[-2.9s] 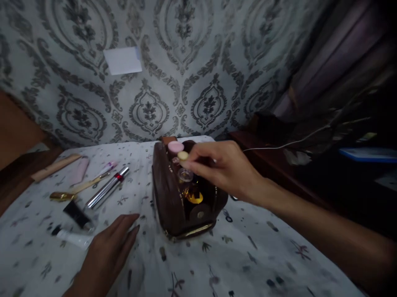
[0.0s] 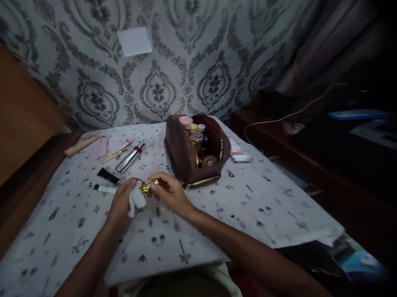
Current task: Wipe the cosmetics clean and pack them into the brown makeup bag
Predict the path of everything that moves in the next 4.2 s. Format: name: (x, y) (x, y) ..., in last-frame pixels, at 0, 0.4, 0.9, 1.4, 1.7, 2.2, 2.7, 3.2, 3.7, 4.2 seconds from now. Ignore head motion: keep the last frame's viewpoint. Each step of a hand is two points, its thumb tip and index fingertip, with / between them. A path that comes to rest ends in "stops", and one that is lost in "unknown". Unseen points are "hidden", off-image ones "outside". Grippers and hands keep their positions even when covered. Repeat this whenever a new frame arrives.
small gold bottle: (149, 187) (147, 186) (146, 191) (146, 206) (139, 203) (146, 190) (148, 190) (219, 153) (224, 129) (215, 139)
white wiping cloth: (136, 199) (136, 202) (141, 210) (135, 210) (131, 209) (134, 209) (143, 216) (186, 212) (208, 188) hidden
left hand: (138, 177)/(141, 184) (136, 179)/(141, 187) (141, 186)/(148, 187) (140, 190)/(146, 189) (134, 185)/(139, 183) (140, 182)/(142, 188) (150, 200)/(147, 192) (197, 203)/(197, 174) (213, 189)/(208, 160) (209, 188)/(210, 166)
right hand: (148, 185)/(147, 182) (142, 195)/(144, 185) (137, 202)/(144, 196) (147, 211)/(150, 210) (141, 212)/(144, 212) (140, 197)/(143, 187) (143, 191)/(153, 188) (232, 149)/(227, 144) (228, 128)/(225, 122) (214, 139)/(215, 139)

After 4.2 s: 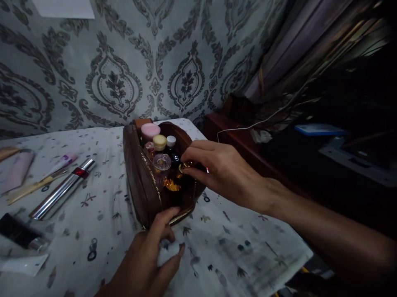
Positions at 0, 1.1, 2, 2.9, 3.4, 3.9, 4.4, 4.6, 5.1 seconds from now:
small gold bottle: (184, 169) (175, 172) (173, 168) stops
pink and white cartoon tube: (62, 163) (62, 163) (62, 163) (62, 163) (62, 163) (62, 163) (62, 163) (62, 163) (54, 167)
thin beige makeup brush: (34, 187) (34, 187) (34, 187) (34, 187) (35, 190) (13, 206) (0, 218) stops
left hand: (176, 245)/(179, 208) (169, 247)/(180, 212) (123, 257)/(138, 228) (23, 196)/(17, 189) (31, 203)/(26, 196) (20, 209)/(17, 202) (57, 174)/(53, 166) (49, 178)/(47, 170) (50, 175)/(47, 169)
right hand: (183, 168)/(184, 168) (174, 167)/(177, 164) unknown

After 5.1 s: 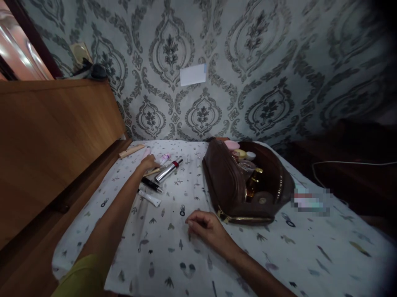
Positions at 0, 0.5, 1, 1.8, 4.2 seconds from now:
white wiping cloth: hidden (150, 162) (158, 176) (182, 218) (201, 233)
pink and white cartoon tube: (162, 158) (162, 158) (198, 211) (196, 230) (203, 215)
left hand: (160, 162)/(157, 159) (159, 162)/(157, 162) (187, 220)/(187, 220) (192, 195)/(190, 201) (203, 216)/(200, 215)
right hand: (185, 220)/(187, 227) (189, 215)/(185, 217) (195, 212)/(192, 212) (190, 233)/(184, 225) (216, 229)/(202, 208)

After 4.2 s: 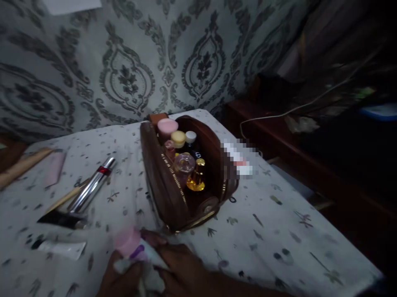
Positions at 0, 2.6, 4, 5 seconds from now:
white wiping cloth: (141, 275) hidden outside outside
pink and white cartoon tube: (140, 249) (109, 218) stops
pale pink tube with silver cap: (55, 167) hidden outside (100, 235)
right hand: (154, 275)/(134, 245) (74, 269)/(93, 224) outside outside/(100, 267)

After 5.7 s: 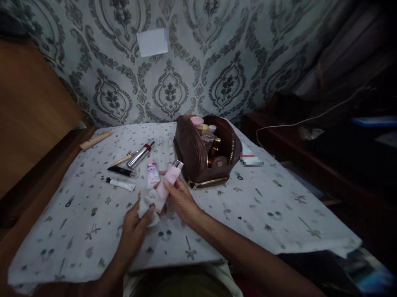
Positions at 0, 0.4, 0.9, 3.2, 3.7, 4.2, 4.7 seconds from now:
white wiping cloth: (148, 206) (145, 208) (207, 202) (219, 189) (218, 183) stops
pale pink tube with silver cap: (168, 182) (168, 185) (255, 169) (224, 154) (219, 148) (215, 151) (223, 146)
left hand: (154, 206)/(155, 209) (160, 206)/(151, 199) (211, 193)/(208, 201) (205, 191)/(223, 169) (211, 189)/(223, 164) (200, 193)/(225, 165) (200, 192)/(224, 166)
right hand: (163, 180)/(160, 174) (157, 208)/(152, 180) (247, 182)/(229, 174) (222, 149)/(232, 153) (229, 147)/(231, 140) (214, 149)/(219, 148) (226, 140)/(228, 144)

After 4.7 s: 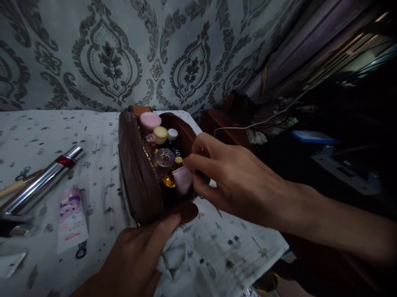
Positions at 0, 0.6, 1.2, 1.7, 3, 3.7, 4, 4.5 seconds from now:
white wiping cloth: (174, 256) (174, 253) (173, 253) (177, 248) (135, 295) (62, 212) (47, 216) (22, 213)
pink and white cartoon tube: (72, 218) (72, 218) (72, 218) (72, 218) (72, 218) (69, 237) (68, 249) (61, 251)
pale pink tube with silver cap: (182, 180) (184, 177) (186, 175) stops
left hand: (143, 267)/(183, 215) (143, 267)/(181, 213) (171, 250)/(172, 226) (146, 254)/(167, 217) (122, 292)/(129, 277) (71, 210)/(71, 201) (64, 209)/(58, 209) (39, 211)/(53, 200)
right hand: (187, 171)/(190, 174) (187, 163)/(189, 161) (187, 164)/(182, 143) (195, 164)/(193, 158) unknown

